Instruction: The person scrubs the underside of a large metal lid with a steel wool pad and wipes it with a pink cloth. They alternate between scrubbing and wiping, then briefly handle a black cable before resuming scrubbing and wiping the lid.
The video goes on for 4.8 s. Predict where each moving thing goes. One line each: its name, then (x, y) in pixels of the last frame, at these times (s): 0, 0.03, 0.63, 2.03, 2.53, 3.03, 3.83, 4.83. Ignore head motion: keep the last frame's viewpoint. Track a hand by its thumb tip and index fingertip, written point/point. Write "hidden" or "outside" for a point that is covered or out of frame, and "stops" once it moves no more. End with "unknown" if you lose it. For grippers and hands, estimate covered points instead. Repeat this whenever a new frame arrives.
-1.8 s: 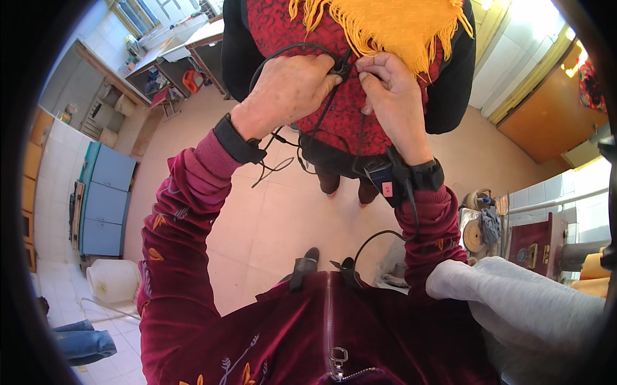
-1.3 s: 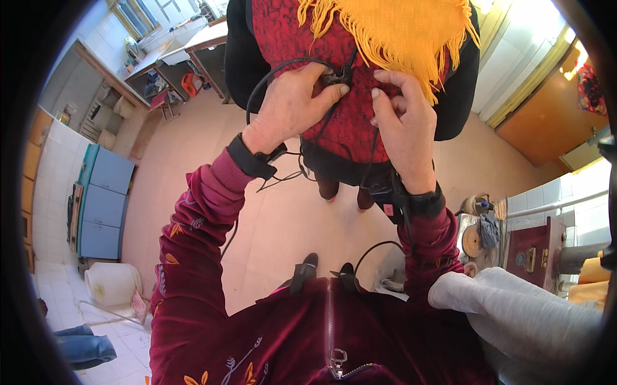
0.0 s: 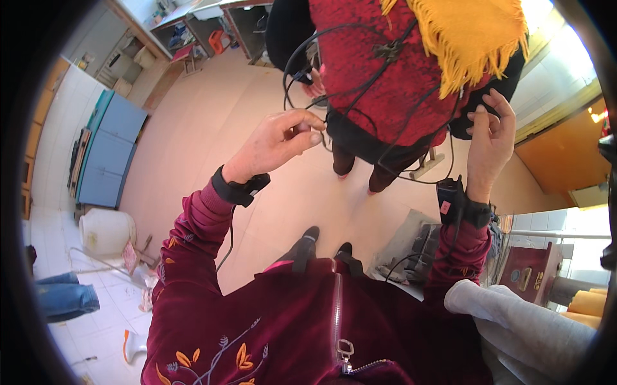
black cable bundle: (364, 87) (363, 89) (390, 84) (390, 84) hidden hidden hidden hidden
left hand: (314, 133)/(318, 127) (309, 141)/(314, 136) (261, 205)/(265, 205) (242, 248)/(249, 246) (239, 235)/(245, 236) (261, 294)/(266, 292) outside/(334, 384) (368, 382)/(377, 381)
right hand: (482, 105)/(492, 91) (480, 107)/(489, 93) (417, 173)/(421, 163) (293, 238)/(295, 230) (288, 253)/(291, 247) (291, 326)/(297, 323) outside outside

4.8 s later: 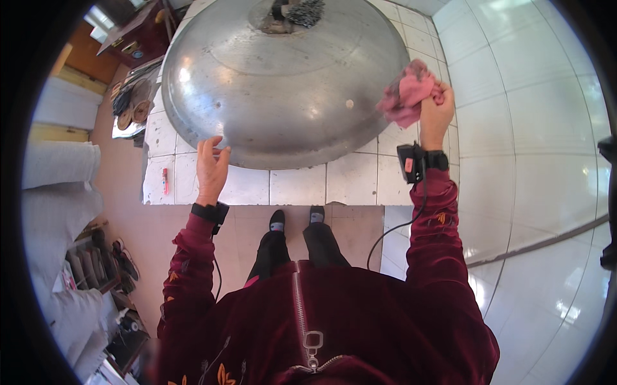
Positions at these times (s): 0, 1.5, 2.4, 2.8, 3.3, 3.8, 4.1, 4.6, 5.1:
pink cloth: (409, 94) (218, 62) (342, 59) (393, 42) (378, 114) (251, 163) (389, 136) (381, 157) (381, 157)
steel wool pad: (306, 13) (306, 13) (306, 13) (306, 13) (306, 13) (306, 13) (306, 13) (306, 13) (356, 79)
left hand: (227, 149)/(220, 139) (235, 162)/(226, 147) (228, 163)/(221, 149) (224, 167)/(217, 153) (227, 159)/(221, 145) (228, 161)/(224, 148) (229, 163)/(225, 151) stops
right hand: (423, 93)/(428, 81) (217, 83)/(205, 75) (352, 77)/(349, 59) (393, 51)/(394, 51) (376, 116)/(383, 116) (268, 145)/(265, 145) (407, 131)/(405, 124) (336, 24)/(338, 4) (366, 93)/(368, 87)

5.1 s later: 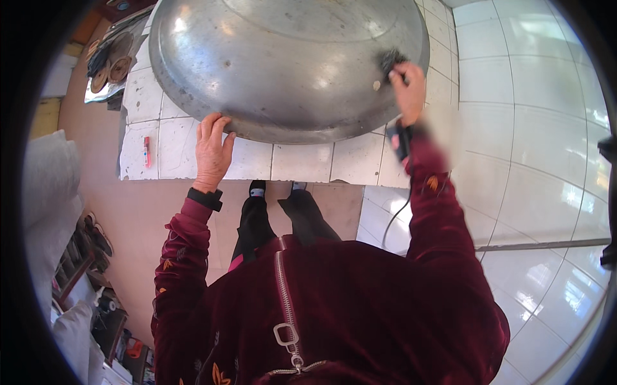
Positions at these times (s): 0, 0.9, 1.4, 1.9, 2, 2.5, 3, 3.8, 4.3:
steel wool pad: (390, 64) (364, 71) (397, 38) (354, 50) (329, 72) (391, 25) (364, 15) (337, 3) outside
left hand: (230, 134)/(228, 118) (239, 130)/(237, 114) (243, 125)/(237, 112) (237, 131)/(235, 114) (234, 133)/(231, 116) stops
right hand: (390, 76)/(393, 70) (371, 74)/(375, 70) (382, 46)/(387, 40) (359, 59)/(357, 48) (354, 75)/(347, 66) (370, 48)/(369, 31) (354, 37)/(355, 20) (330, 23)/(331, 2) (356, 16)/outside

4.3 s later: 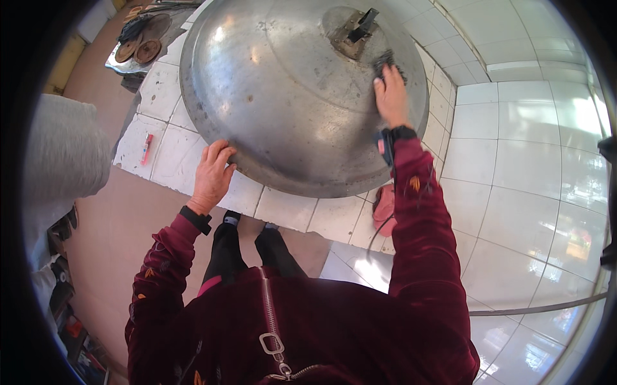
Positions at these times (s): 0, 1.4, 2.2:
steel wool pad: (388, 66) (415, 96) (393, 164)
left hand: (231, 167)/(233, 151) (224, 163)/(226, 148) (218, 162)/(221, 147)
right hand: (373, 84)/(381, 68) (396, 107)/(406, 97) (387, 172)/(392, 164)

